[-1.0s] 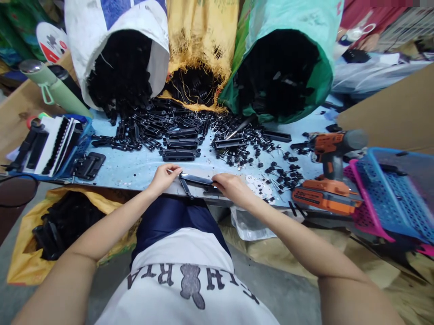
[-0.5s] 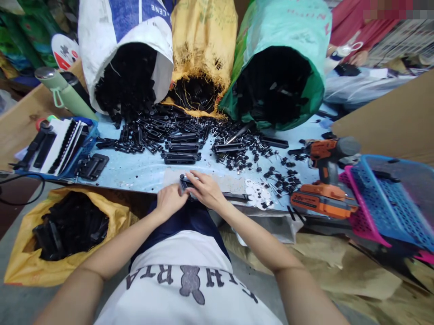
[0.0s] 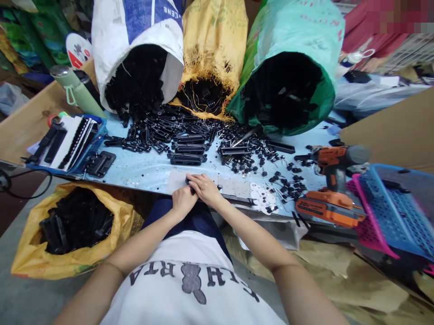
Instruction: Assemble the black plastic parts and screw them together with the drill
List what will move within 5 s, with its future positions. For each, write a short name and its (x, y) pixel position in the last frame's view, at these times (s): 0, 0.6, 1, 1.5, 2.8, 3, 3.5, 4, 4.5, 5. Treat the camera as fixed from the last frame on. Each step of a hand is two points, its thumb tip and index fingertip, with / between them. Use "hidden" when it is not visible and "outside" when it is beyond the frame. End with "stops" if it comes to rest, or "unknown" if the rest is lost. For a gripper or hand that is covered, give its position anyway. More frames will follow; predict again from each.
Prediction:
black plastic hinged assembly: (195, 184) (211, 188) (221, 223) (189, 180) (182, 163) stops
black plastic housing: hidden hidden hidden hidden hidden (207, 93) (213, 177) (216, 186) (223, 193) (221, 187)
small black plastic lever: hidden hidden hidden hidden hidden hidden hidden (189, 174) (195, 180) (211, 176)
left hand: (193, 191)/(189, 194) (217, 199)/(216, 185) (209, 206)/(202, 205) (199, 193)/(199, 177) (170, 119)/(169, 117) (170, 116)/(170, 116) unknown
right hand: (190, 185)/(184, 176) (221, 199)/(217, 186) (243, 227)/(236, 225) (188, 153)/(186, 148) (207, 95)/(208, 91) (210, 102)/(213, 96) (232, 182)/(228, 174) (201, 190)/(204, 181) (218, 183)/(223, 176) (218, 182)/(212, 169)

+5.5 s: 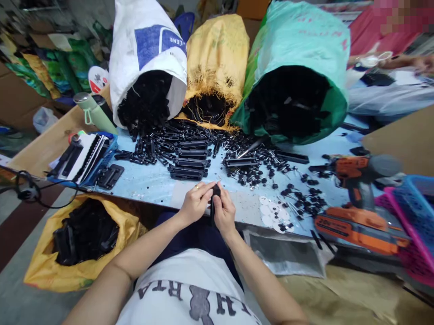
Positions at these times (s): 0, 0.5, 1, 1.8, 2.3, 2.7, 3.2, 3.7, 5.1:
black plastic housing: (214, 204) (212, 200) (216, 199) (207, 196) (203, 198) (214, 200) (214, 200) (214, 199) (209, 198)
small black plastic lever: (215, 190) hidden hidden hidden hidden hidden (201, 207) (200, 205) hidden
flat black plastic strip: hidden hidden hidden (227, 213) (226, 208) (230, 214) (240, 216) hidden hidden
left hand: (211, 191)/(217, 182) (201, 196)/(199, 184) (208, 198)/(215, 194) (221, 205)/(222, 195) (221, 212)/(219, 199) (231, 178)/(235, 177) (203, 183)/(203, 183) (200, 190)/(197, 192) (205, 203)/(201, 207)
right hand: (217, 197)/(216, 181) (230, 166)/(228, 158) (254, 128)/(261, 121) (233, 218)/(239, 214) (233, 211)/(239, 208) (234, 218)/(240, 214) (259, 208)/(261, 206) (236, 195)/(236, 196) (201, 195)/(194, 185)

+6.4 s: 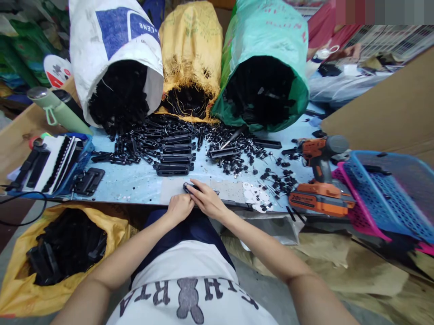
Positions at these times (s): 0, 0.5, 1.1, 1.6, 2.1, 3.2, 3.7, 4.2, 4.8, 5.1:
orange cordless drill: (322, 172) (322, 172) (322, 172) (322, 172) (322, 172) (322, 172) (270, 150) (207, 122) (166, 113) (167, 123)
black plastic housing: (197, 191) (210, 216) (191, 202) (196, 198) (200, 187) (169, 185) (169, 185) (169, 185) hidden hidden
left hand: (193, 196)/(191, 198) (208, 204)/(198, 206) (185, 190)/(176, 197) (185, 187)/(178, 194) (189, 185)/(182, 185) (189, 160)/(181, 149) (195, 154)/(187, 146) (202, 158)/(192, 146) stops
right hand: (196, 195)/(191, 185) (226, 214)/(231, 215) (196, 202)/(206, 198) (196, 212)/(197, 190) (212, 185)/(215, 172) unknown

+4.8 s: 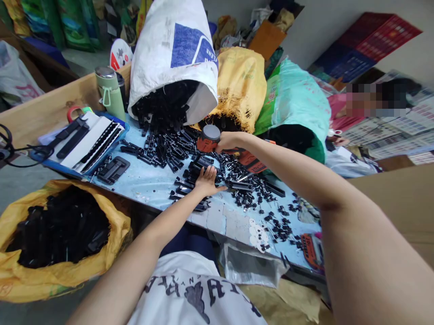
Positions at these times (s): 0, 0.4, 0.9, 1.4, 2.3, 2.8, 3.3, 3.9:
orange cordless drill: (231, 147) (232, 158) (228, 170) (218, 180) (260, 176) (259, 165) (260, 176) (262, 192)
left hand: (226, 187)/(216, 171) (228, 188)/(217, 171) (216, 211)/(210, 187) (217, 213)/(210, 188) (204, 217)/(204, 187) unknown
right hand: (219, 156)/(220, 154) (218, 164)/(215, 161) (214, 176)/(214, 173) (204, 188)/(201, 183) (239, 175)/(240, 173) (242, 170)/(243, 167) (245, 182)/(243, 180) (243, 197)/(239, 191)

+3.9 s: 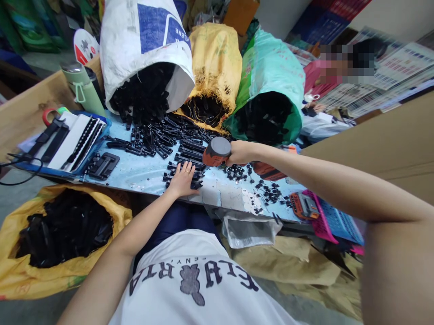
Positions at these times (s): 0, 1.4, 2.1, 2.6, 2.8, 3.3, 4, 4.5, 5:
orange cordless drill: (243, 157) hidden (302, 192) stops
bunch of black plastic assemblies: (187, 166) (187, 166) (187, 166) (188, 168) (188, 167) (187, 178) (80, 224) (75, 232) (87, 218)
left hand: (199, 193)/(195, 167) (201, 189)/(200, 172) (177, 182)/(174, 182) (201, 199)/(197, 197) (200, 197)/(197, 197) (189, 175)/(188, 176) (67, 228)/(71, 226) (66, 248)/(36, 256) (144, 170)/(136, 161)

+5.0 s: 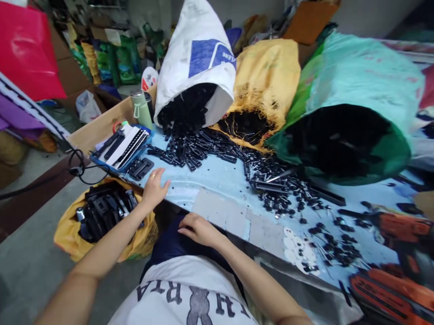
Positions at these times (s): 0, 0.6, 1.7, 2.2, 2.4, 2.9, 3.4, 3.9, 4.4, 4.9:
small black plastic lever: hidden (203, 169) (224, 202) (221, 204) (220, 203) (220, 203) (220, 202) (221, 202) (235, 201) (243, 203)
black plastic channel housing: (271, 187) (274, 186) (271, 187) (267, 184) (274, 204) (253, 225) (266, 180) (252, 176) (240, 211) (242, 210)
long black plastic bar: (327, 195) (327, 195) (334, 202) (346, 205) stops
left hand: (169, 177)/(165, 168) (202, 175)/(197, 172) (220, 207)/(222, 201) (218, 207)/(220, 200) (219, 207)/(219, 200) (219, 207)/(220, 200) (218, 206)/(221, 199) (220, 205)/(223, 198) (236, 206)/(237, 195) (240, 208)/(244, 196)
right hand: (180, 232)/(179, 231) (282, 183)/(277, 183) (333, 211)/(339, 207) (267, 189)/(267, 180) (285, 192)/(281, 189) (257, 235)/(257, 221) (265, 183)/(264, 175) (252, 183)/(252, 174) (248, 207)/(239, 193) (244, 219)/(246, 198)

